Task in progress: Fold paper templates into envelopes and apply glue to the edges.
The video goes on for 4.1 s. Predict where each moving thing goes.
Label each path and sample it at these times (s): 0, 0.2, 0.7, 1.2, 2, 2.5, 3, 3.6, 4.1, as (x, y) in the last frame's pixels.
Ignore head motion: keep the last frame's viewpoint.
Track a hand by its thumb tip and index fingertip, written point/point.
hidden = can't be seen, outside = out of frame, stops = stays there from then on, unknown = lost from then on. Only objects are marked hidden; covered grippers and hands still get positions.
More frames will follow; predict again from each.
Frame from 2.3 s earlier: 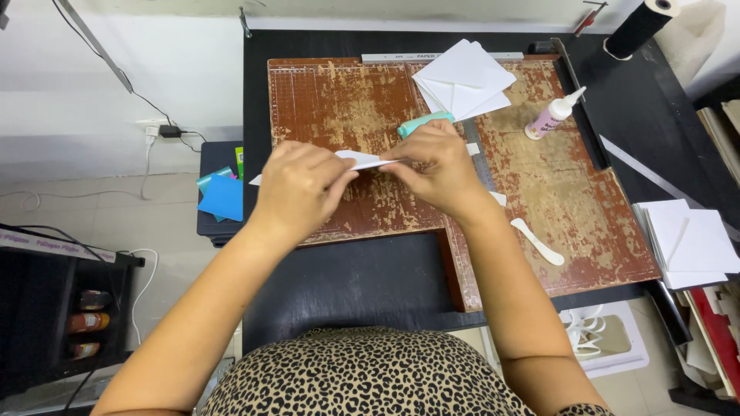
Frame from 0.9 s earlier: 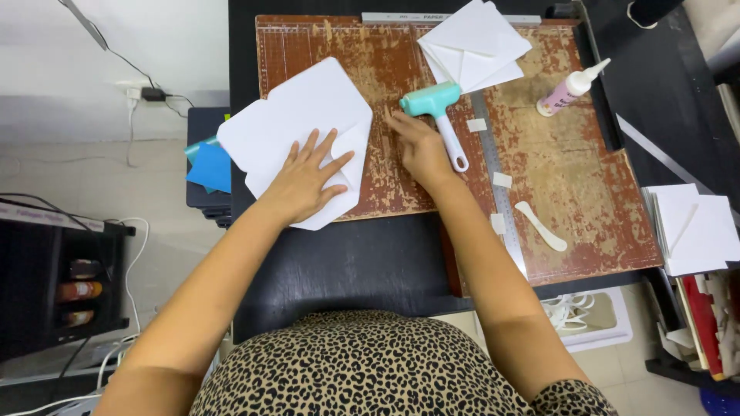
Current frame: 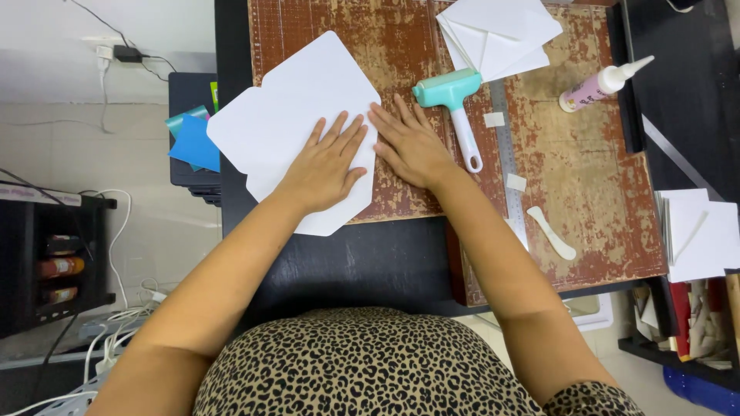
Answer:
white paper envelope template: (298, 133) (299, 131) (303, 130) (301, 135) (296, 135) (305, 129) (319, 156) (319, 181) (318, 164)
cream plastic bone folder: (552, 233) (552, 233) (552, 233) (516, 207) (387, 172) (509, 211) (517, 246) stops
left hand: (366, 168)/(365, 131) (365, 167)/(364, 129) (376, 168)/(361, 123) (383, 167)/(357, 120) (361, 156)/(355, 120) (238, 115)/(194, 85) (278, 220)/(270, 220) (332, 203)/(355, 146) (339, 176)/(340, 143)
right hand: (373, 146)/(366, 115) (372, 150)/(363, 120) (408, 225)/(402, 199) (512, 215)/(524, 188) (391, 176)/(380, 159) (504, 213)/(502, 193) (340, 219)/(322, 190) (366, 205)/(373, 197) (370, 183)/(381, 136)

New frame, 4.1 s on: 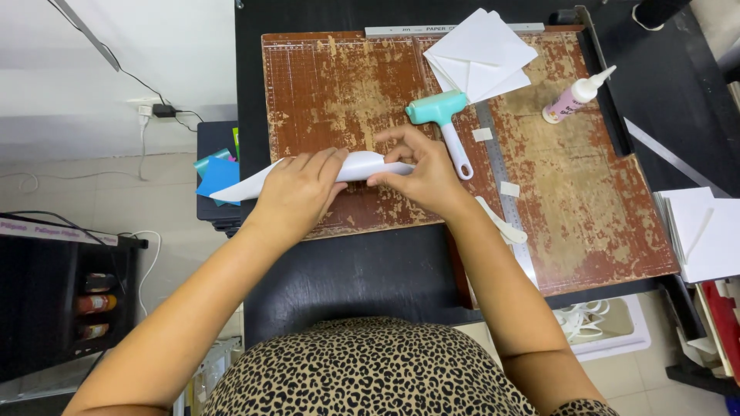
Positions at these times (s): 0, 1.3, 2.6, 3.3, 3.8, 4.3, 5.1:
white paper envelope template: (324, 171) (321, 170) (332, 178) (309, 159) (329, 161) (318, 149) (314, 150)
left hand: (342, 183)/(341, 154) (325, 178)/(327, 158) (332, 171)/(335, 177) (333, 197)/(334, 194) (320, 190)/(326, 184) (336, 176)/(335, 171) (355, 183)/(362, 159)
right hand: (368, 183)/(373, 143) (345, 171)/(341, 156) (342, 171)/(343, 173) (383, 152)/(378, 136) (385, 157)/(385, 138) (364, 160)/(369, 156) (372, 176)/(367, 151)

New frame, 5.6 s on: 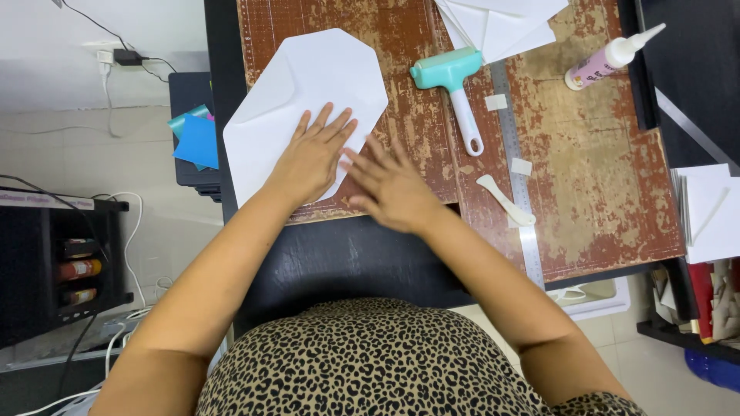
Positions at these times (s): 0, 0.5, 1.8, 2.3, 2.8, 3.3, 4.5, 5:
white paper envelope template: (303, 116) (292, 128) (301, 126) (304, 127) (342, 170) (330, 163) (351, 218) (357, 233)
cream plastic bone folder: (505, 201) (500, 201) (377, 155) (461, 180) (515, 192) (532, 225) stops
left hand: (339, 151)/(356, 125) (358, 159)/(340, 120) (357, 144)/(348, 110) (399, 215)/(364, 148) (320, 225)/(330, 220) (273, 150)/(253, 142) (371, 220)/(368, 144) (370, 221)/(363, 194)
right hand: (345, 203)/(339, 164) (493, 219)/(498, 196) (382, 166)/(370, 143) (461, 197)/(461, 167) (469, 200)/(498, 167) (394, 156)/(402, 144) (391, 183)/(402, 183) (391, 206)/(399, 174)

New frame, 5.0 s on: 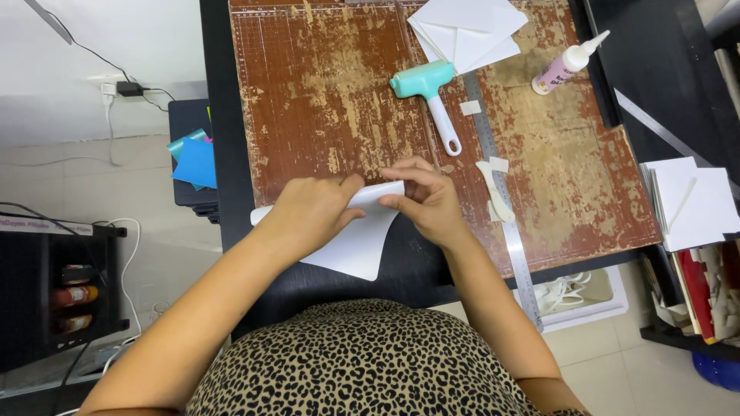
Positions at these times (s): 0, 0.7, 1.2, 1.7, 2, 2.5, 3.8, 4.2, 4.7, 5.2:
white paper envelope template: (347, 229) (360, 219) (358, 222) (357, 224) (359, 216) (357, 234) (333, 212) (337, 116) (302, 137) (301, 142)
cream plastic bone folder: (495, 192) (495, 192) (495, 192) (495, 192) (495, 192) (495, 192) hidden hidden (489, 189) (391, 130)
left hand: (358, 217)/(351, 193) (344, 208)/(347, 177) (349, 199)/(347, 184) (351, 199)/(352, 186) (348, 195)/(342, 165) (350, 185)/(338, 173) (314, 169)/(293, 148) (312, 156)/(316, 164) (382, 171)/(357, 143) (369, 143)/(356, 101)
right hand: (377, 202)/(382, 171) (409, 178)/(412, 170) (399, 184)/(401, 179) (381, 185)/(385, 180) (406, 174)/(409, 172) (359, 192)/(360, 172) (408, 176)/(411, 173) (456, 154)/(464, 131) (485, 201)/(483, 180) (396, 149)/(391, 129)

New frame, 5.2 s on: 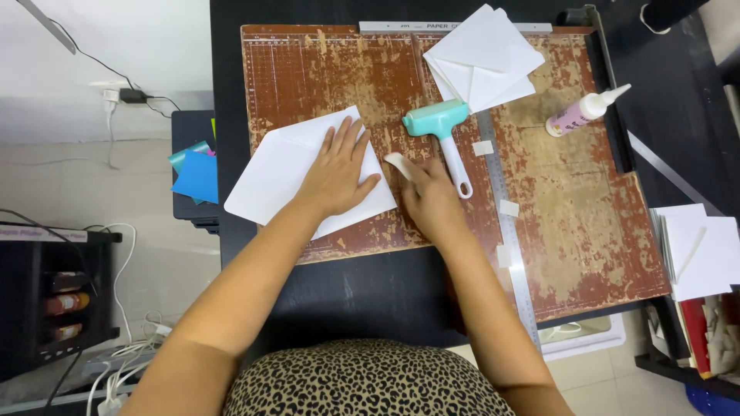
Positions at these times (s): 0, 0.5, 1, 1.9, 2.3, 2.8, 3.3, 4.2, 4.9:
white paper envelope template: (310, 173) (307, 175) (309, 172) (311, 173) (307, 172) (310, 173) (319, 170) (316, 278) (343, 310)
cream plastic bone folder: (406, 172) (371, 133) (390, 173) (401, 195) (367, 129) (395, 183) (490, 227) (491, 247) (491, 247)
left hand: (380, 178)/(368, 134) (379, 173)/(359, 125) (368, 160)/(361, 124) (360, 158)/(356, 128) (356, 161)/(351, 131) (359, 158)/(353, 130) (260, 154)/(222, 129) (344, 297)/(337, 214) (359, 313)/(360, 264)
right hand: (407, 184)/(403, 163) (375, 138)/(361, 124) (397, 181)/(381, 166) (406, 203)/(393, 185) (369, 132)/(356, 117) (400, 187)/(386, 170) (487, 232)/(479, 211) (356, 284)/(352, 277) (377, 290)/(380, 291)

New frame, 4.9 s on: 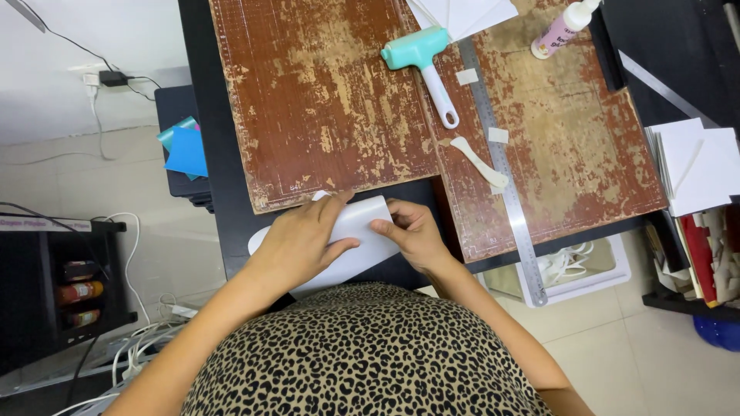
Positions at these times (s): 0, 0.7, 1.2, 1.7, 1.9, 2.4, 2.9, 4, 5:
white paper envelope template: (338, 243) (349, 255) (356, 253) (370, 249) (372, 250) (371, 253) (372, 234) (372, 255) (341, 152)
left hand: (353, 242)/(349, 195) (362, 244)/(353, 238) (358, 251)/(357, 236) (354, 237)/(355, 218) (370, 238)/(368, 223) (371, 238)/(368, 230) (345, 220)/(331, 221) (358, 232)/(337, 242) (331, 190)/(336, 190)
right hand: (370, 222)/(374, 223) (375, 234)/(377, 218) (389, 225)/(390, 220) (403, 213)/(403, 206) (401, 216)/(402, 207) (396, 219)/(395, 220) (414, 205)/(414, 204) (340, 206)/(342, 215) (384, 149)/(393, 110)

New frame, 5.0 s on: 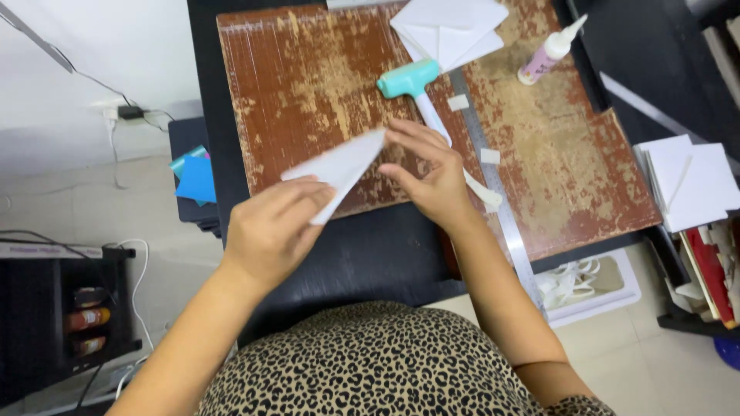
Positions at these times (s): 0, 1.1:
white paper envelope template: (335, 171) (319, 145)
left hand: (327, 207)/(331, 207) (350, 131)/(355, 105)
right hand: (376, 168)/(384, 133) (352, 189)/(342, 159)

